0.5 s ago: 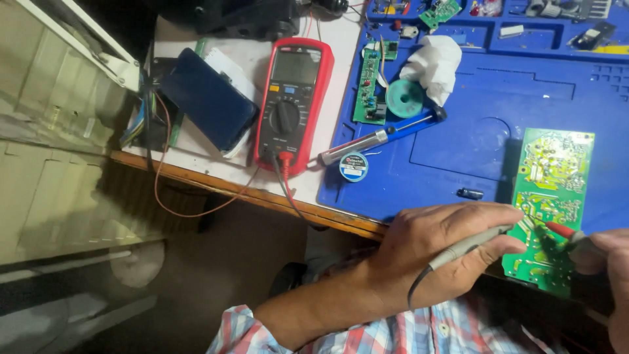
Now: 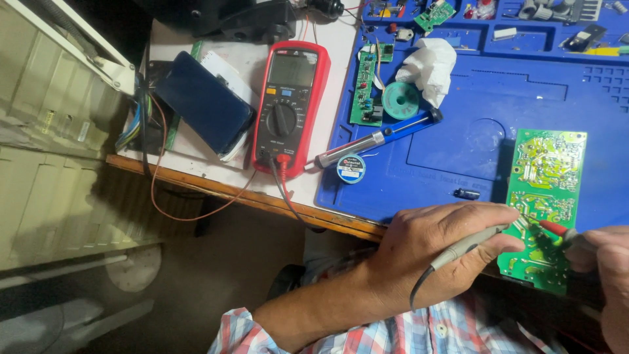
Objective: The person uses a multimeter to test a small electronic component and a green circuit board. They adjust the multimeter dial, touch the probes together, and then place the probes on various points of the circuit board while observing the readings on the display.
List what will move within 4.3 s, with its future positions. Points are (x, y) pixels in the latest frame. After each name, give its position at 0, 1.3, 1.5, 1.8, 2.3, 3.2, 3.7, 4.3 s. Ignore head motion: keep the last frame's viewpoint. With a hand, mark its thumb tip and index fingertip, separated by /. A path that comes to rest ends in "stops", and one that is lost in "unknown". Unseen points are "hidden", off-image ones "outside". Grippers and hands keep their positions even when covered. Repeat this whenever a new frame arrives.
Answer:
grey multimeter probe with black tip: (470, 243) (440, 253) (440, 255) (439, 258) (436, 260) (437, 261) (431, 261) (398, 238)
grey multimeter probe with red tip: (580, 241) outside outside outside outside outside (621, 285) outside
large green circuit board: (543, 209) (543, 209) (543, 209) (543, 209) (543, 209) (543, 209) (543, 209) (580, 189)
left hand: (515, 248)/(513, 216) (497, 267)/(494, 226) (498, 270)/(495, 230) (497, 274)/(497, 238) (497, 275)/(494, 242) (496, 276)/(493, 238) (485, 269)/(484, 227) (430, 236)/(435, 205)
right hand: (594, 254)/(577, 267) outside outside outside (625, 283)/(620, 298) outside (528, 281)/(593, 234) (593, 257)/outside

